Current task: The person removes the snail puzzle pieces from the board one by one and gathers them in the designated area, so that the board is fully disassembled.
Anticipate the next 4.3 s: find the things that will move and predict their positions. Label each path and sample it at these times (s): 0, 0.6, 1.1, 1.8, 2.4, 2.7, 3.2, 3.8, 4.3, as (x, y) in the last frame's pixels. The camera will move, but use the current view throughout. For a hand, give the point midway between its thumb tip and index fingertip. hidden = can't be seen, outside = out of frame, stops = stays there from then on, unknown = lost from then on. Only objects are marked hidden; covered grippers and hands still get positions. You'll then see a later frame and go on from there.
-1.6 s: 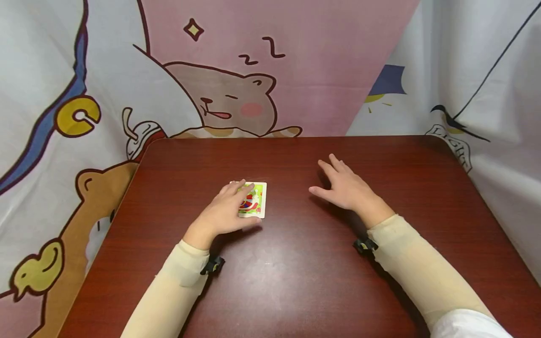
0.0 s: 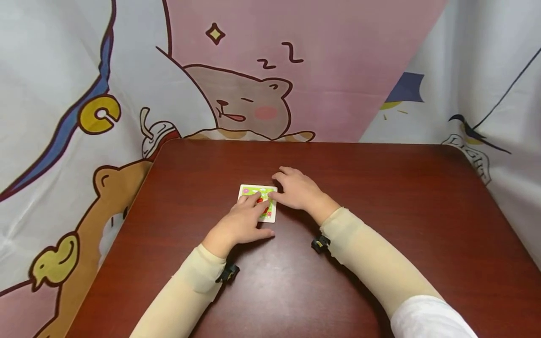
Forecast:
right hand: (277, 186) (260, 184) (256, 188) (254, 188) (254, 187) (254, 186) (253, 184) (249, 184) (246, 186)

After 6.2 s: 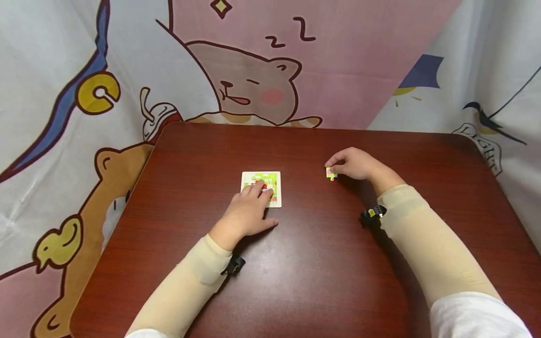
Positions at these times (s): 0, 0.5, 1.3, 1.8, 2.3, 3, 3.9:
green corner puzzle piece with pink flower: (331, 173) (337, 171) (348, 173) stops
left hand: (280, 206) (265, 208) (265, 211) (264, 210) (264, 210) (268, 209) (270, 208)
right hand: (335, 169) (342, 167) (354, 167) (345, 172) (336, 166) (269, 178) (271, 177)

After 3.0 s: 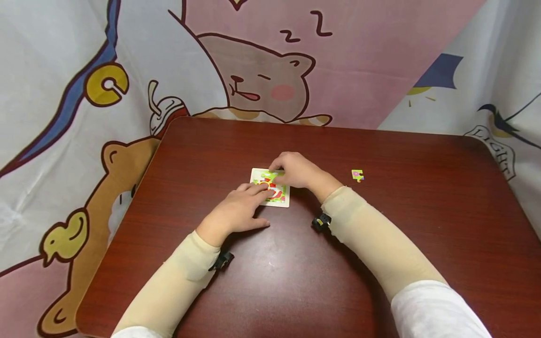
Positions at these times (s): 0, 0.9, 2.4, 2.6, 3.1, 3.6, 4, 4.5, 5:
green and white edge puzzle piece: (270, 176) (270, 175) (277, 173) (287, 173) (329, 163) (368, 168) (379, 171) (378, 174) (376, 175)
right hand: (278, 177) (280, 176) (285, 170) (296, 171) (338, 159) (376, 163) (387, 167) (386, 170) (383, 171)

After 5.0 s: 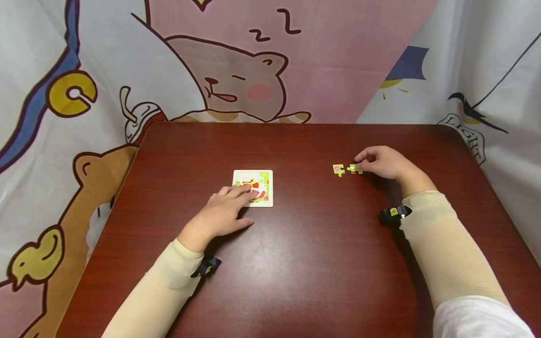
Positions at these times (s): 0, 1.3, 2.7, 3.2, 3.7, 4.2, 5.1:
green corner puzzle piece: (264, 177) (264, 177) (264, 177) (264, 177) (263, 176) (265, 176) (331, 168)
right hand: (362, 164) (272, 177) (271, 178) (271, 178) (270, 178) (270, 177) (339, 168)

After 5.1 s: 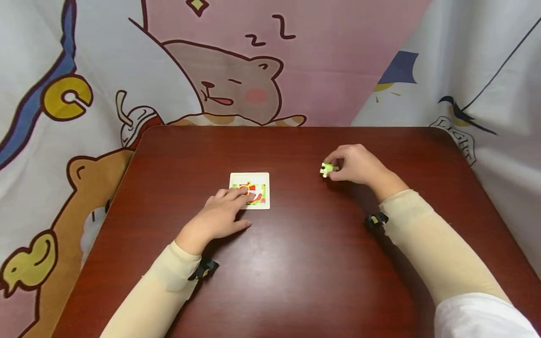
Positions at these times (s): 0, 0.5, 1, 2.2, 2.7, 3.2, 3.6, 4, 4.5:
square wooden puzzle board: (249, 191) (251, 191) (251, 190) (249, 190) (250, 190) (253, 189) (260, 189) (265, 190) (266, 189)
green corner puzzle piece: (326, 170) (373, 173) (369, 173) stops
green and red edge puzzle piece: (239, 188) (239, 188) (239, 188) (239, 188) (239, 188) (239, 188) (250, 188) (254, 188) (256, 187)
left hand: (258, 209) (258, 210) (258, 210) (266, 214) (266, 215) (268, 216) (276, 216) (280, 215) (280, 215)
right hand: (334, 170) (380, 174) (378, 173) (297, 168) (249, 186) (250, 187) (258, 187) (263, 188) (264, 186)

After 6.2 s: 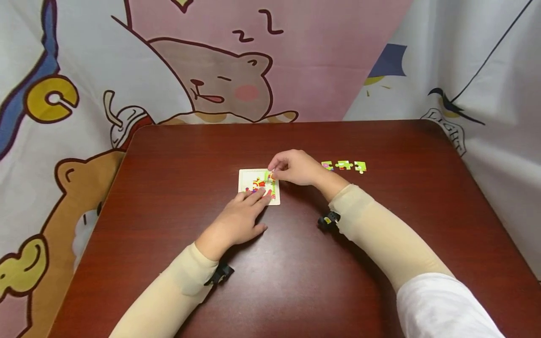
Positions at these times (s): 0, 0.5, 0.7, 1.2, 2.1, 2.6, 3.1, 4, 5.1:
green and red edge puzzle piece: (270, 177) (316, 175) (325, 178) (331, 181) stops
left hand: (275, 212) (275, 212) (275, 212) (275, 212) (276, 211) (278, 211) (283, 210) (286, 214) (287, 215)
right hand: (278, 174) (325, 174) (334, 176) (339, 177) (323, 172) (299, 174) (275, 181) (268, 184) (268, 184)

